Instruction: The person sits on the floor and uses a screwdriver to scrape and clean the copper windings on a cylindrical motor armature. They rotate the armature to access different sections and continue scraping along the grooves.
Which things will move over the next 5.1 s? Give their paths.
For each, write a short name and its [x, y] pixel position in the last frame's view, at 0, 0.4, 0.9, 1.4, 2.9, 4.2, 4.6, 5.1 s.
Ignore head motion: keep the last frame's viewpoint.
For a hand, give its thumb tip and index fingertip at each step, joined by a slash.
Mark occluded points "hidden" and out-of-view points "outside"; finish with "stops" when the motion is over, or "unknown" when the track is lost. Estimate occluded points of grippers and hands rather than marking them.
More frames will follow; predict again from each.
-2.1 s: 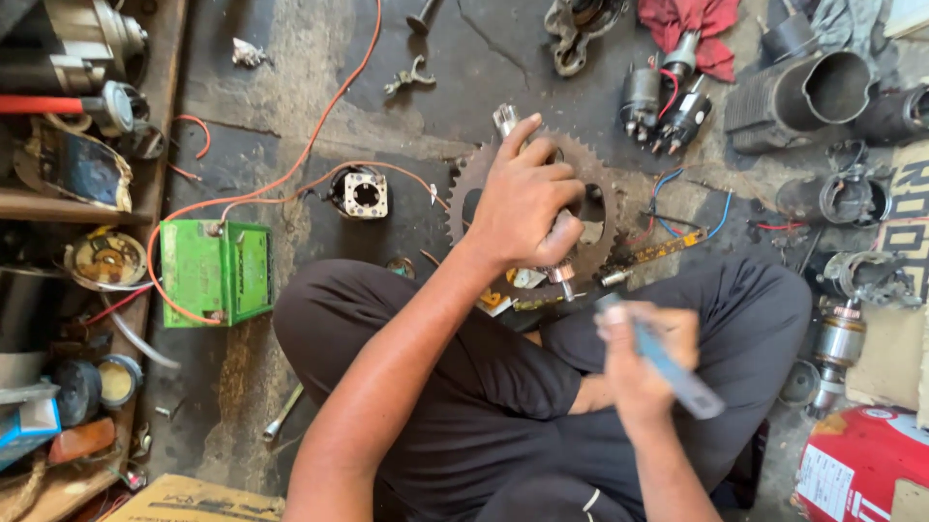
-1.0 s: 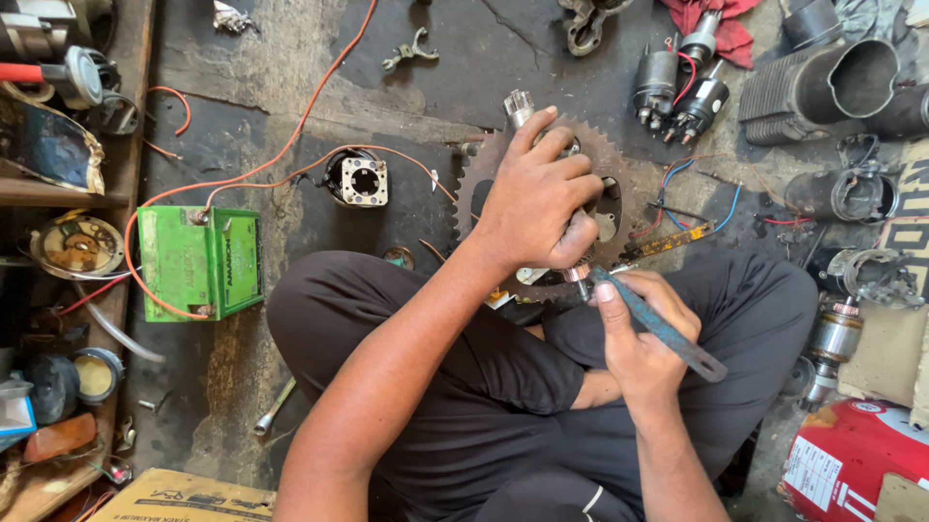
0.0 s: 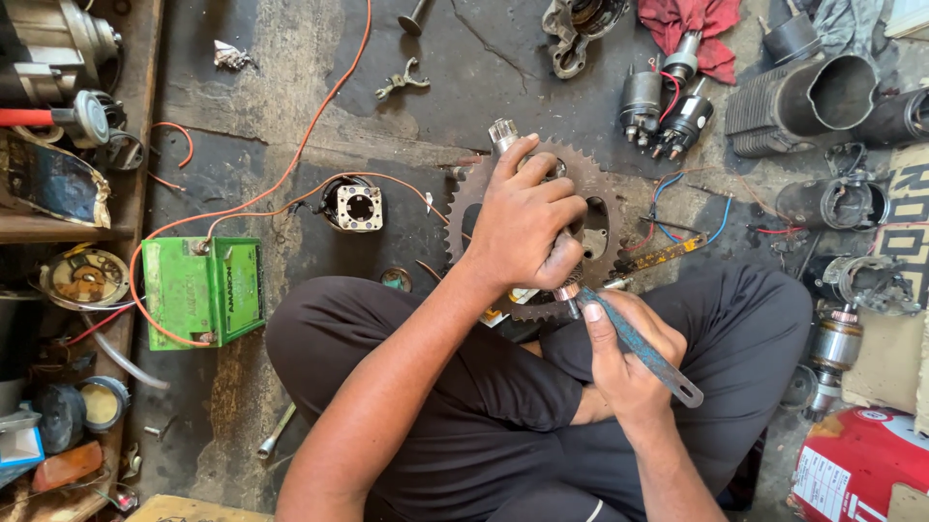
blue hacksaw blade scraper: [639, 347] [639, 345] [665, 339] [632, 356] [631, 353] [655, 322] [702, 346] [636, 334]
left hand: [573, 247]/[568, 221] [575, 248]/[573, 218] [588, 245]/[580, 212] [591, 239]/[580, 208] [579, 245]/[574, 214] stops
right hand: [589, 304]/[598, 295] [590, 303]/[598, 301] [594, 293]/[602, 296] [590, 293]/[604, 291] [584, 296]/[593, 293] [607, 290]/[641, 271] [653, 322]/[642, 300] [603, 307]/[610, 284]

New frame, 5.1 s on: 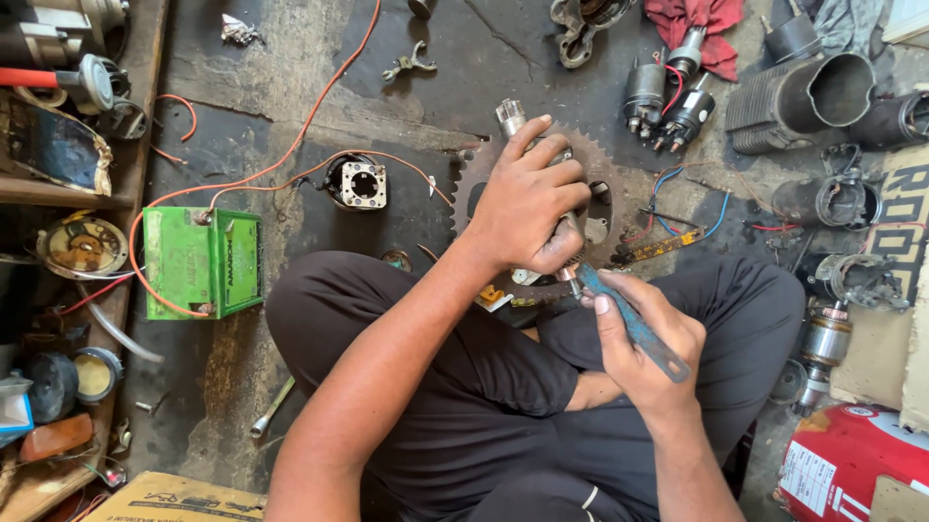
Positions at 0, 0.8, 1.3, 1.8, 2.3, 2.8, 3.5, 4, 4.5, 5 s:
blue hacksaw blade scraper: [633, 322] [623, 332] [615, 334] [603, 330] [607, 333] [601, 330] [604, 330] [596, 332] [642, 334] [622, 323]
left hand: [574, 234]/[577, 199] [573, 242]/[574, 206] [564, 234]/[565, 206] [561, 231]/[559, 209] [560, 233]/[558, 209] [562, 232]/[558, 213] [564, 230]/[562, 208] [560, 227]/[559, 202] stops
right hand: [601, 295]/[609, 272] [599, 292]/[601, 276] [593, 290]/[598, 278] [591, 288]/[596, 275] [584, 290]/[591, 279] [584, 294]/[593, 282] [585, 295]/[594, 283] [579, 304]/[586, 294] [599, 314]/[610, 292] [590, 293]/[599, 276]

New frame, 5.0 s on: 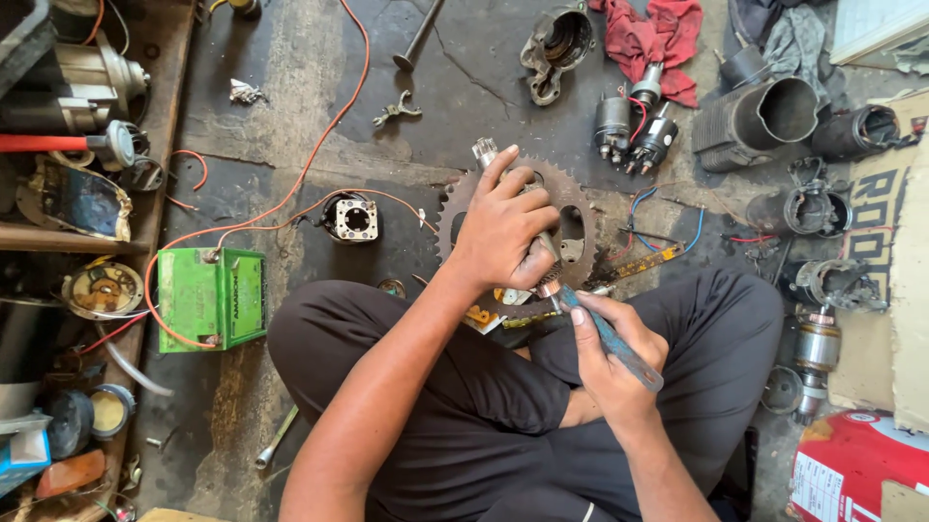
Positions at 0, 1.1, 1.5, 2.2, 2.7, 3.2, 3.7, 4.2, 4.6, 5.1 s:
blue hacksaw blade scraper: [610, 338] [605, 350] [613, 343] [588, 330] [629, 309] [614, 323] [642, 332] [620, 338] [610, 346] [619, 332]
right hand: [577, 310]/[585, 294] [580, 309]/[585, 301] [582, 299]/[589, 296] [574, 302]/[581, 295] [591, 286]/[590, 285] [576, 282]/[583, 279] [592, 302]/[594, 300] [576, 303]/[582, 301] [575, 301]/[581, 299] [566, 299]/[570, 301]

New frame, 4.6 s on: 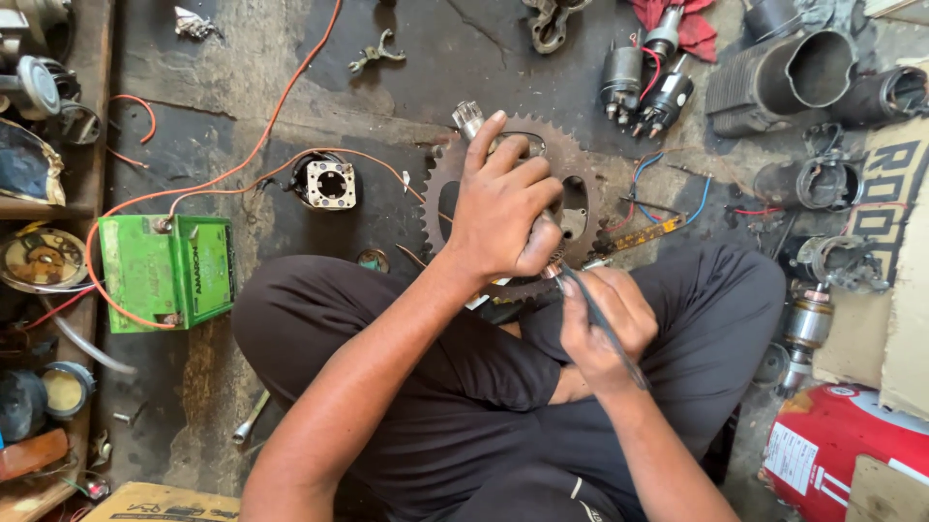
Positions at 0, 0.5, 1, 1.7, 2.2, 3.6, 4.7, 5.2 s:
blue hacksaw blade scraper: [604, 325] [614, 310] [613, 311] [630, 297] [620, 312] [625, 310] [611, 329] [607, 313]
left hand: [552, 227]/[547, 200] [548, 223]/[541, 201] [550, 219]/[543, 197] [562, 219]/[555, 190] [567, 227]/[567, 187] [557, 223]/[556, 187] [568, 215]/[560, 186] [551, 212]/[547, 186]
right hand: [570, 276]/[576, 275] [561, 273]/[565, 276] [569, 278]/[572, 279] [578, 265]/[583, 266] [569, 262]/[575, 266] [604, 282]/[609, 271] [593, 298]/[596, 286] [575, 281]/[587, 265]

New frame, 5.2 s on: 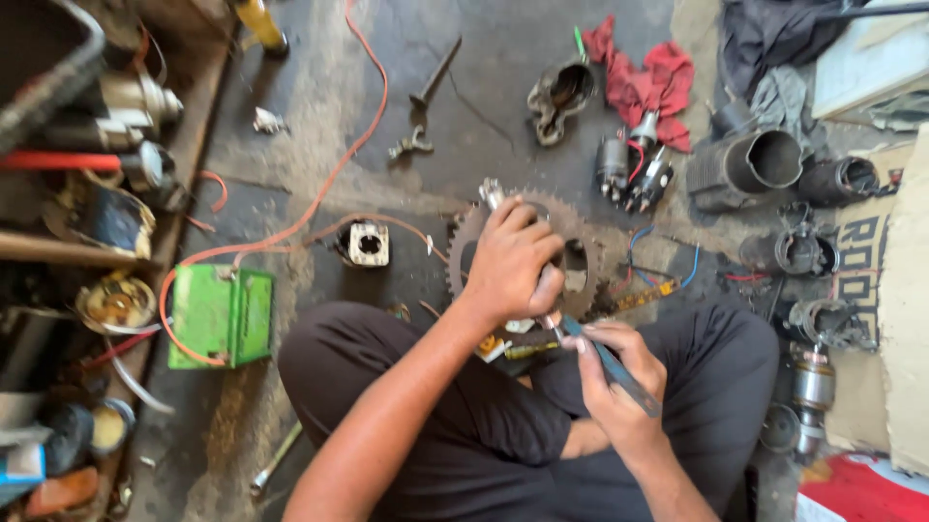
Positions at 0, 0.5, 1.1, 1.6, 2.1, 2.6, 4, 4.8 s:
blue hacksaw blade scraper: [613, 367] [584, 375] [572, 354] [597, 373] [604, 370] [647, 346] [619, 367] [596, 376]
right hand: [582, 337]/[591, 321] [566, 339]/[570, 328] [562, 328]/[565, 316] [570, 328]/[573, 321] [564, 330]/[568, 330] [609, 336]/[623, 308] [593, 344]/[590, 325] [577, 335]/[580, 324]

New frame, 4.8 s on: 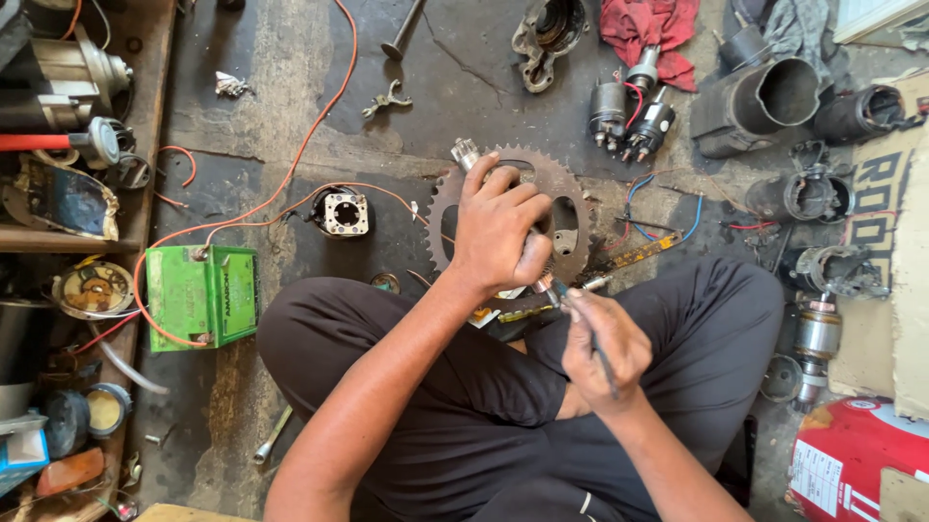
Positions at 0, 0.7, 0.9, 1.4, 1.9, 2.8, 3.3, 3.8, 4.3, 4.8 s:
blue hacksaw blade scraper: [591, 338] [583, 333] [598, 323] [574, 337] [593, 293] [642, 333] [604, 320] [604, 324] [602, 327] [635, 327]
right hand: [572, 297]/[573, 286] [578, 297]/[580, 286] [572, 301]/[567, 284] [559, 296]/[560, 286] [571, 296]/[564, 279] [601, 319]/[601, 295] [572, 294]/[580, 279] [572, 301]/[584, 290] [566, 301]/[580, 294] [590, 324]/[588, 310]

